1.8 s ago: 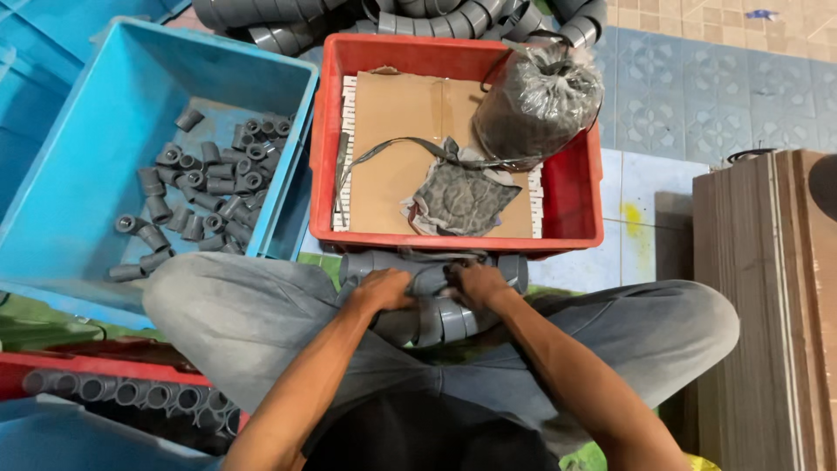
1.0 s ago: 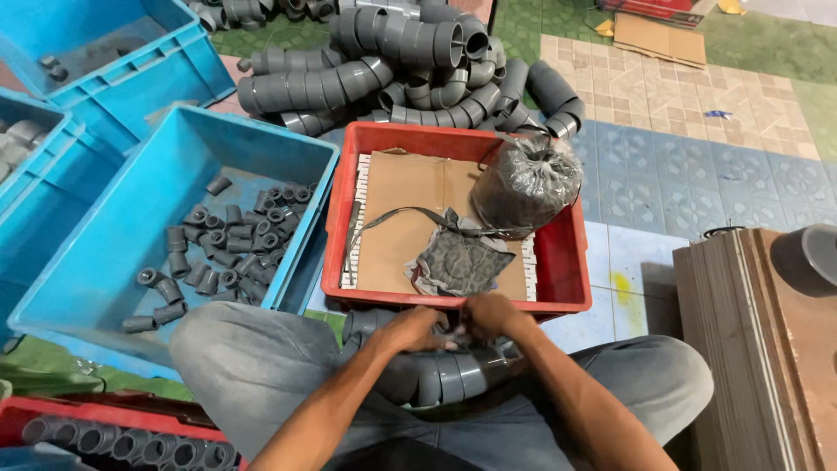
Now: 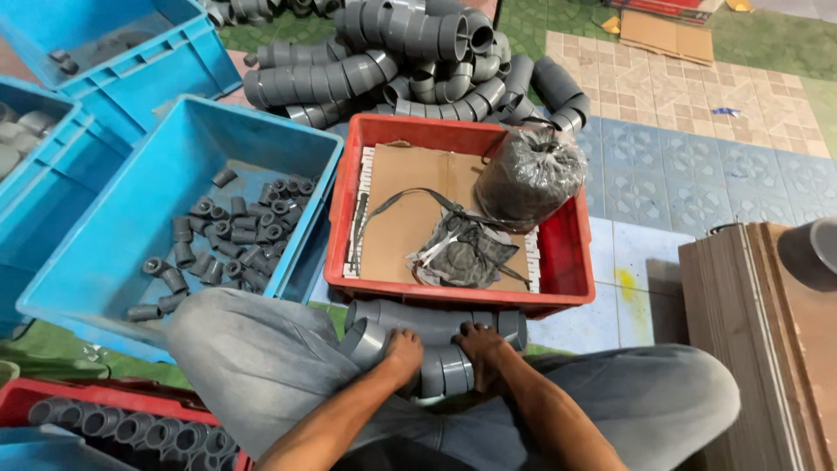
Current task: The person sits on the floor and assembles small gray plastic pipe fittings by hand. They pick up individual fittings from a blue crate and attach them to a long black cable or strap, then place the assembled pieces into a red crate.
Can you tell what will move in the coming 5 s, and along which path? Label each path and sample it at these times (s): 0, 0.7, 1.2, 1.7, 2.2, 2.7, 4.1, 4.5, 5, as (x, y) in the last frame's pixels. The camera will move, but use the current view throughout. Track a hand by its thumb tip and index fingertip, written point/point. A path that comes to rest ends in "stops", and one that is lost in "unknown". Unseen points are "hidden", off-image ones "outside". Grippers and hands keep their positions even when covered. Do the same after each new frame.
bundle of large gray pipe elbows: (438, 348) (440, 345) (441, 319) (440, 230) (429, 32) (436, 47) (417, 45) stops
left hand: (422, 365)/(419, 353) (408, 359)/(415, 345) (382, 374)/(387, 301) (374, 268)/(376, 183) (373, 64)/outside (394, 68)/(389, 5) (394, 36)/outside (395, 118)/(397, 82) (393, 157)/(400, 130)
right hand: (459, 356)/(453, 343) (500, 391)/(474, 335) (491, 356)/(474, 288) (520, 247)/(494, 179) (497, 31)/outside (478, 54)/outside (434, 131)/(435, 132) (428, 170)/(431, 171) (432, 183)/(438, 179)

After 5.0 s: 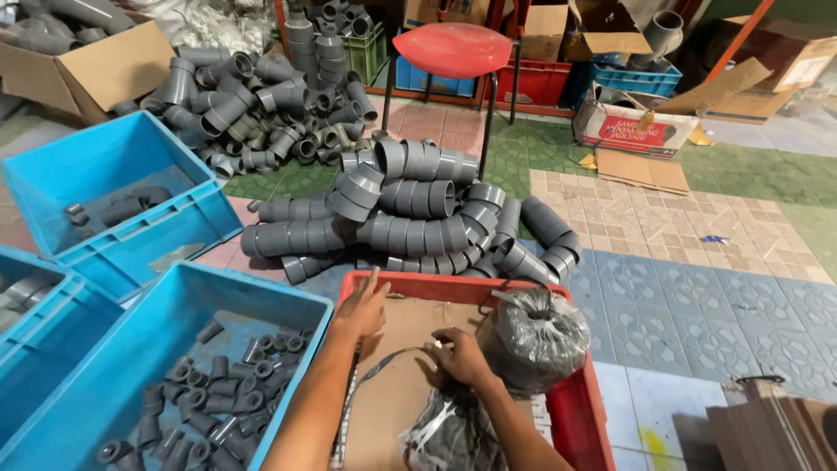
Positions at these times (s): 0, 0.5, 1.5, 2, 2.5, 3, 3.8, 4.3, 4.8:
long black strap: (405, 349) (405, 349) (405, 349) (405, 349) (405, 349) (405, 349) (402, 365) (398, 367) (395, 374)
left hand: (382, 317)/(390, 287) (408, 364)/(406, 329) outside outside (344, 436)/(345, 431) (346, 439)/(350, 436) outside/(382, 467) outside outside
right hand: (423, 349)/(430, 341) (434, 357)/(437, 342) outside outside outside outside (378, 428)/(382, 439) (386, 420)/(387, 430) outside

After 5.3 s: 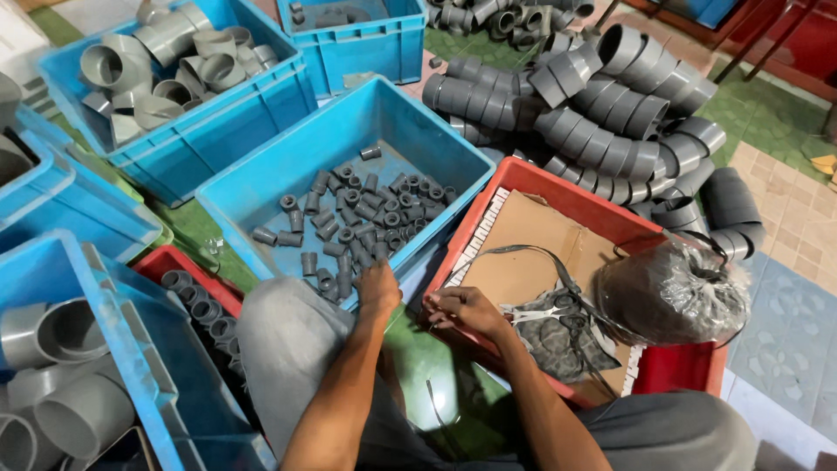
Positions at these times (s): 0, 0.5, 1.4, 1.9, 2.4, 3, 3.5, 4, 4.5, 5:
blue crate of small fittings: (347, 194) (355, 200) (360, 200) (359, 200) (359, 201) (359, 203) (364, 216) stops
left hand: (403, 294)/(386, 270) (416, 292)/(410, 265) (448, 301)/(423, 261) (459, 282)/(426, 262) (469, 289)/(428, 259) (445, 275)/(431, 258) (411, 238)/(398, 238) (358, 192)/(349, 183) (368, 208)/(357, 202) (378, 217)/(372, 195)
right hand: (432, 305)/(429, 304) (441, 305)/(438, 306) (455, 289)/(454, 291) (447, 308)/(444, 311) (448, 309)/(447, 314) (453, 284)/(448, 268) (423, 224)/(424, 216) (419, 160)/(417, 169) (402, 170)/(414, 177) (391, 173)/(399, 176)

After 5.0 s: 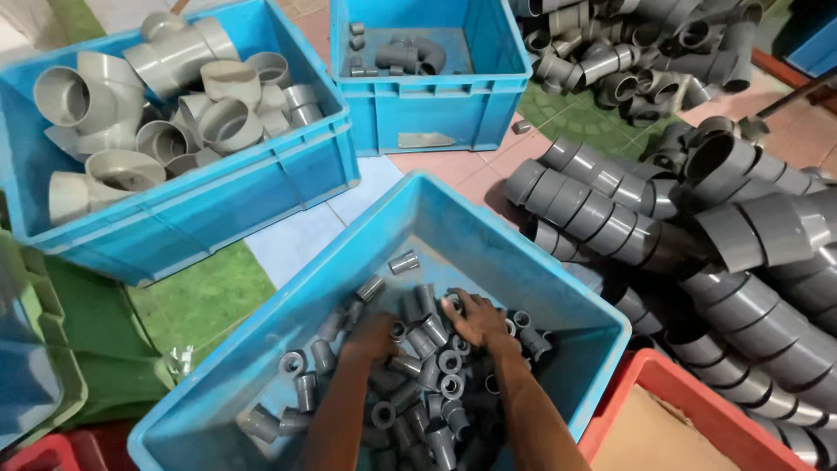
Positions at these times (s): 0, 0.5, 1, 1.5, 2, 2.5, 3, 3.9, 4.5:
left hand: (408, 357)/(404, 314) (422, 455)/(409, 400) outside (390, 337)/(381, 341) (416, 315)/(414, 270) (416, 363)/(410, 369) (417, 446)/(387, 442) outside outside
right hand: (438, 304)/(447, 295) (356, 397)/(368, 383) outside (428, 374)/(437, 363) (465, 350)/(466, 327) (417, 386)/(424, 363) (401, 436)/(415, 425) outside outside

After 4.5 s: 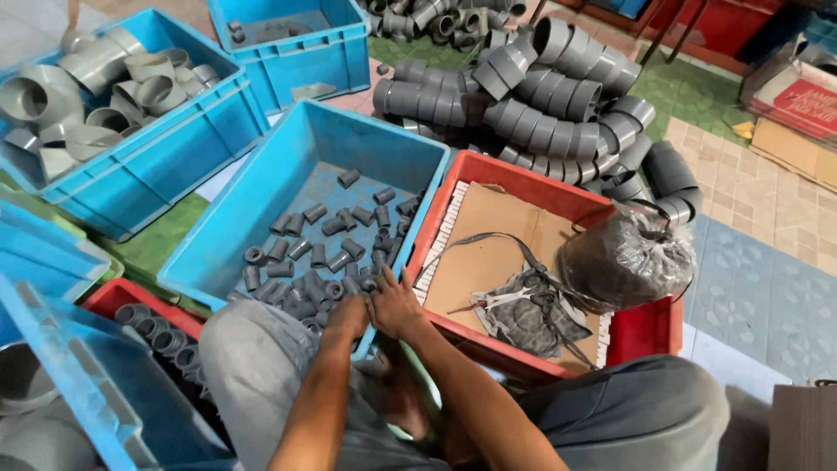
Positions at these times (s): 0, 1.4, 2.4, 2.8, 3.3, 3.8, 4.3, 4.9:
long black strap: (504, 235) (504, 235) (504, 235) (500, 233) (498, 239) (503, 247) (506, 266) (517, 270)
small gray pipe fitting: hidden hidden hidden hidden hidden (366, 287) (380, 264) (457, 268)
left hand: (367, 311)/(369, 313) (364, 323)/(362, 329) (365, 323)/(364, 326) (371, 315)/(367, 300) (369, 288)/(371, 291) (381, 292)/(363, 291) (376, 256)/(375, 261) (458, 254)/(452, 263)
right hand: (362, 306)/(370, 298) (370, 321)/(373, 315) (359, 306)/(360, 296) (431, 273)/(423, 262) (441, 283)/(437, 276) (456, 291)/(455, 290) (451, 298)/(450, 295) (511, 290)/(507, 288)

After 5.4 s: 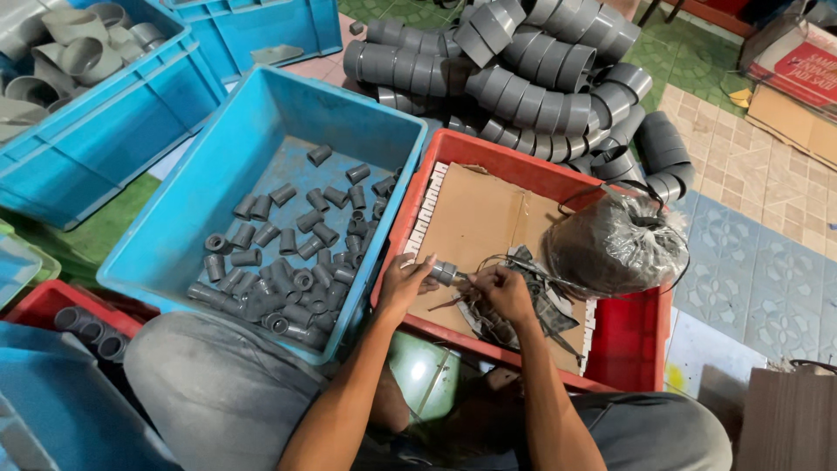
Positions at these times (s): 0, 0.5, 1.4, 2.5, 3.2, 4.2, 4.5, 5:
long black strap: (494, 259) (489, 274) (509, 244) (483, 290) (458, 309) (492, 260) (473, 240) (431, 253)
small gray pipe fitting: (442, 272) (433, 280) (446, 277) (463, 282) (468, 362) (442, 354) (446, 349) (442, 381)
left hand: (438, 261)/(415, 261) (428, 288)/(432, 259) (443, 297)/(446, 270) (452, 285)/(461, 276) (449, 261)/(455, 255) (460, 263)/(464, 276) (454, 294)/(458, 294) (436, 206)/(436, 212)
right hand: (475, 284)/(474, 286) (465, 309)/(474, 307) (481, 299)/(486, 293) (462, 305)/(474, 280) (471, 333)/(472, 326) (487, 255)/(487, 277) (469, 282)/(473, 281) (453, 418)/(449, 397)

